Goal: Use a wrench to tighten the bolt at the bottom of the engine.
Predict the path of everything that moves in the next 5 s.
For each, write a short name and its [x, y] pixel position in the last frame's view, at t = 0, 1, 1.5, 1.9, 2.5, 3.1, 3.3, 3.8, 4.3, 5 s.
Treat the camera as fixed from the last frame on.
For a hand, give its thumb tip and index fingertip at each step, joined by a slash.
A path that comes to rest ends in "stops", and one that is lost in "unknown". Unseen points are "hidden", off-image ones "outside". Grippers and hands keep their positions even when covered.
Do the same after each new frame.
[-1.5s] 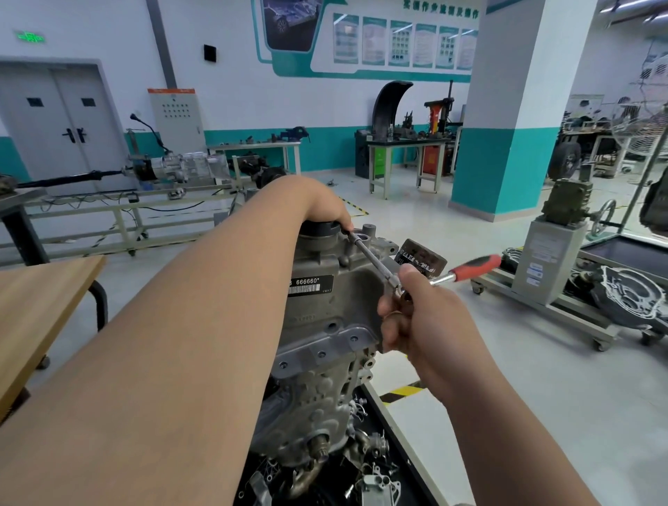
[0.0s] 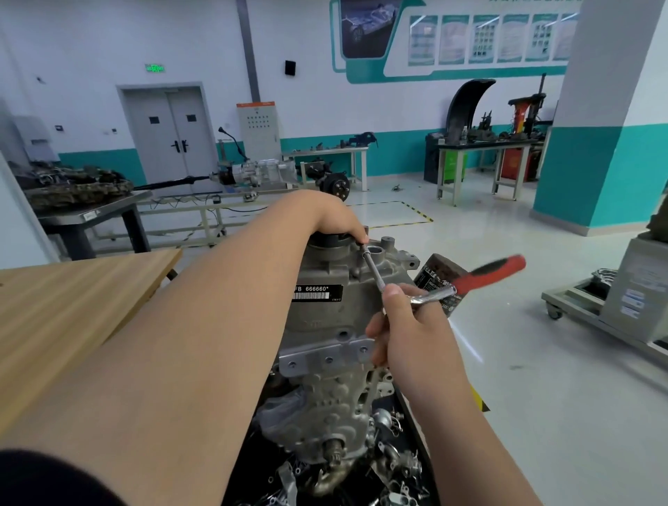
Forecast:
red-handled ratchet wrench with extension: [413, 299] [395, 309] [396, 301] [397, 305] [399, 312] [401, 305] [428, 284] [401, 308] [388, 315] [404, 294]
left hand: [372, 239]/[345, 224] [371, 239]/[354, 228] [370, 240]/[351, 231] [371, 238]/[354, 235] [375, 239]/[352, 229] [375, 238]/[349, 230] [374, 240]/[349, 231] [374, 240]/[355, 234] [374, 242]/[346, 226] [374, 240]/[345, 224]
right hand: [391, 281]/[381, 289] [408, 297]/[369, 301] [403, 283]/[380, 304] [400, 286]/[388, 293] [406, 295]/[372, 296] [405, 284]/[385, 301] [404, 279]/[398, 279] [403, 286]/[380, 299] [396, 295]/[358, 308] [376, 282]/[375, 291]

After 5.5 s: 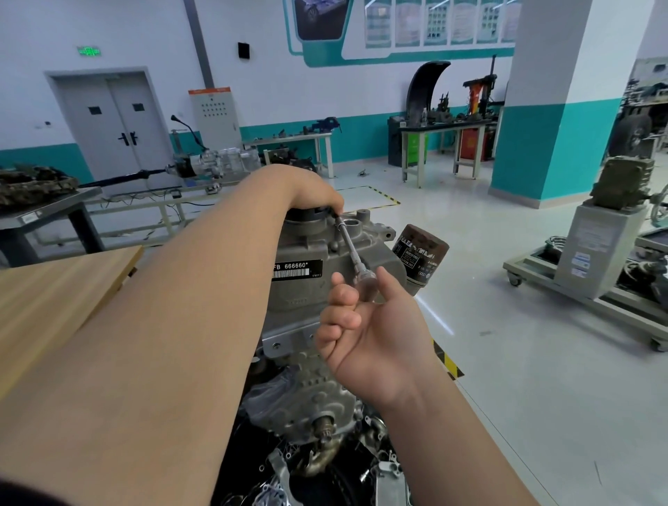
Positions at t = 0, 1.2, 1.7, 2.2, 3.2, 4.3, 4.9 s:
red-handled ratchet wrench with extension: [364, 281] [389, 259] [364, 281] [365, 281] [355, 280] [389, 261] [372, 278]
right hand: [370, 265]/[338, 275] [359, 249]/[364, 246] [373, 264]/[332, 272] [369, 255]/[346, 279] [365, 261]/[329, 285] [362, 249]/[355, 262] [378, 255]/[349, 266]

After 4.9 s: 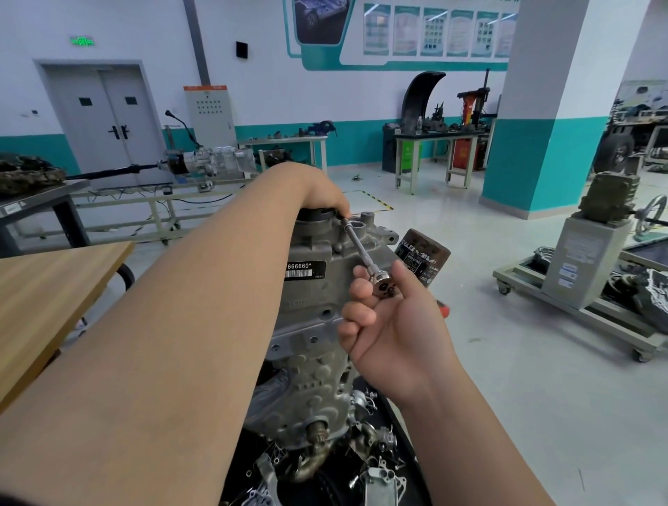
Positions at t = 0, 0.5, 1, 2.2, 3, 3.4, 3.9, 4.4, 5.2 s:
red-handled ratchet wrench with extension: [380, 281] [379, 284] [411, 265] [385, 281] [407, 264] [410, 260] [383, 277] [377, 274] [387, 273]
right hand: [386, 258]/[357, 268] [383, 264]/[344, 272] [384, 247]/[365, 307] [391, 267]/[361, 262] [377, 257]/[373, 259] [378, 253]/[373, 256] [391, 261]/[359, 264] [381, 252]/[359, 274] [388, 248]/[362, 262]

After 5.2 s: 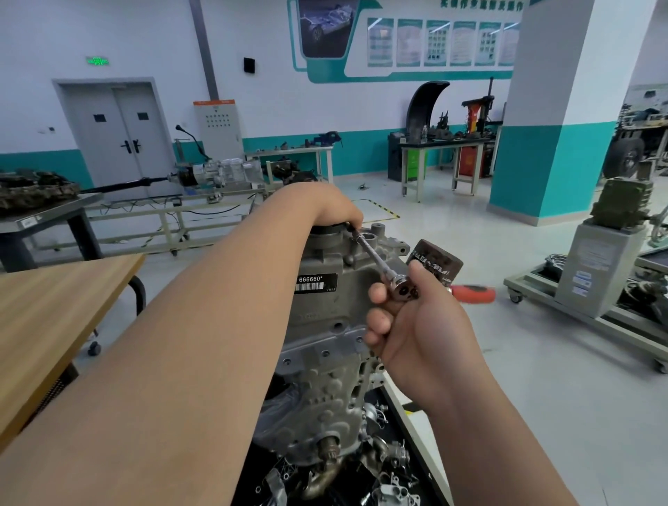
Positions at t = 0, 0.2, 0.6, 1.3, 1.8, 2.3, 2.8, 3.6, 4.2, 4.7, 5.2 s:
red-handled ratchet wrench with extension: [401, 286] [399, 291] [396, 294] [414, 272] [389, 295] [382, 294] [411, 285] [389, 291] [385, 295] [410, 277] [414, 274]
right hand: [401, 261]/[375, 275] [405, 268]/[371, 277] [398, 271]/[362, 288] [384, 265]/[384, 267] [395, 271]/[352, 297] [388, 276]/[338, 310] [376, 271]/[370, 282] [390, 264]/[369, 280] [396, 274]/[357, 281] [374, 269]/[372, 267] [374, 267]/[369, 270]

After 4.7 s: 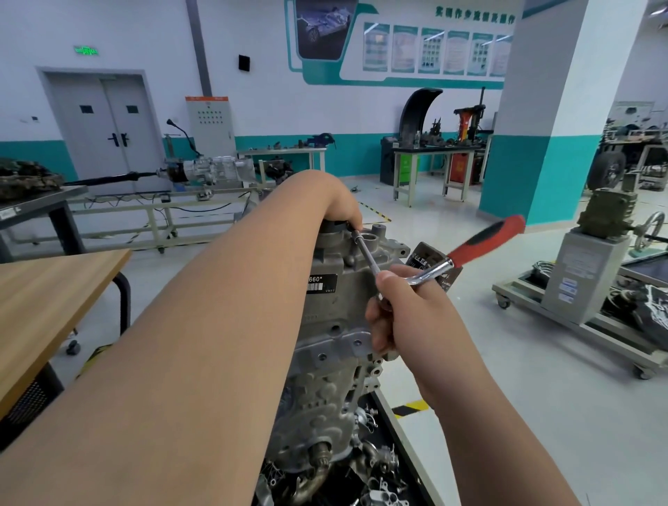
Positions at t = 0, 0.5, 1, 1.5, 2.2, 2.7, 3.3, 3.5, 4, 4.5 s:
red-handled ratchet wrench with extension: [415, 280] [420, 276] [401, 295] [393, 298] [397, 274] [388, 294] [395, 297] [406, 288] [414, 276] [417, 279]
right hand: [379, 270]/[376, 269] [379, 268]/[373, 271] [403, 268]/[375, 284] [397, 269]/[370, 292] [366, 267]/[375, 259] [389, 267]/[370, 284] [410, 273]/[369, 299] [417, 263]/[390, 291] [374, 263]/[374, 326] [385, 262]/[372, 314]

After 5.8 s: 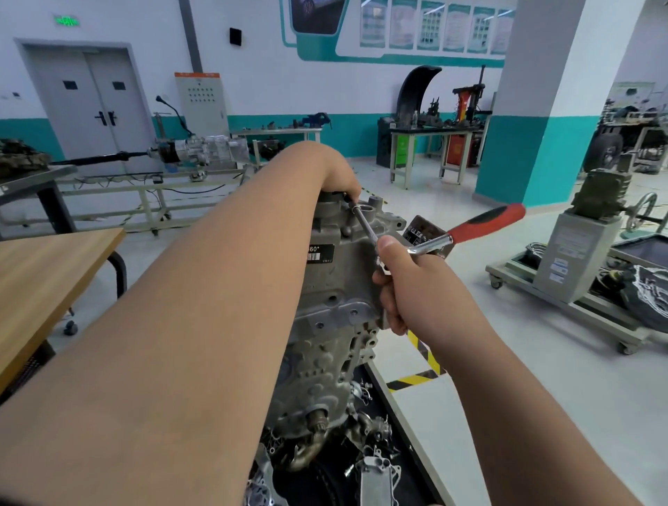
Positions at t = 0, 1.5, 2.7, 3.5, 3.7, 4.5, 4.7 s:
red-handled ratchet wrench with extension: [413, 250] [388, 260] [384, 262] [413, 255] [409, 245] [398, 258] [405, 254]
right hand: [381, 234]/[376, 295] [390, 240]/[368, 286] [391, 247]/[368, 261] [386, 237]/[364, 286] [382, 235]/[381, 238] [406, 244]/[378, 251] [414, 244]/[387, 249]

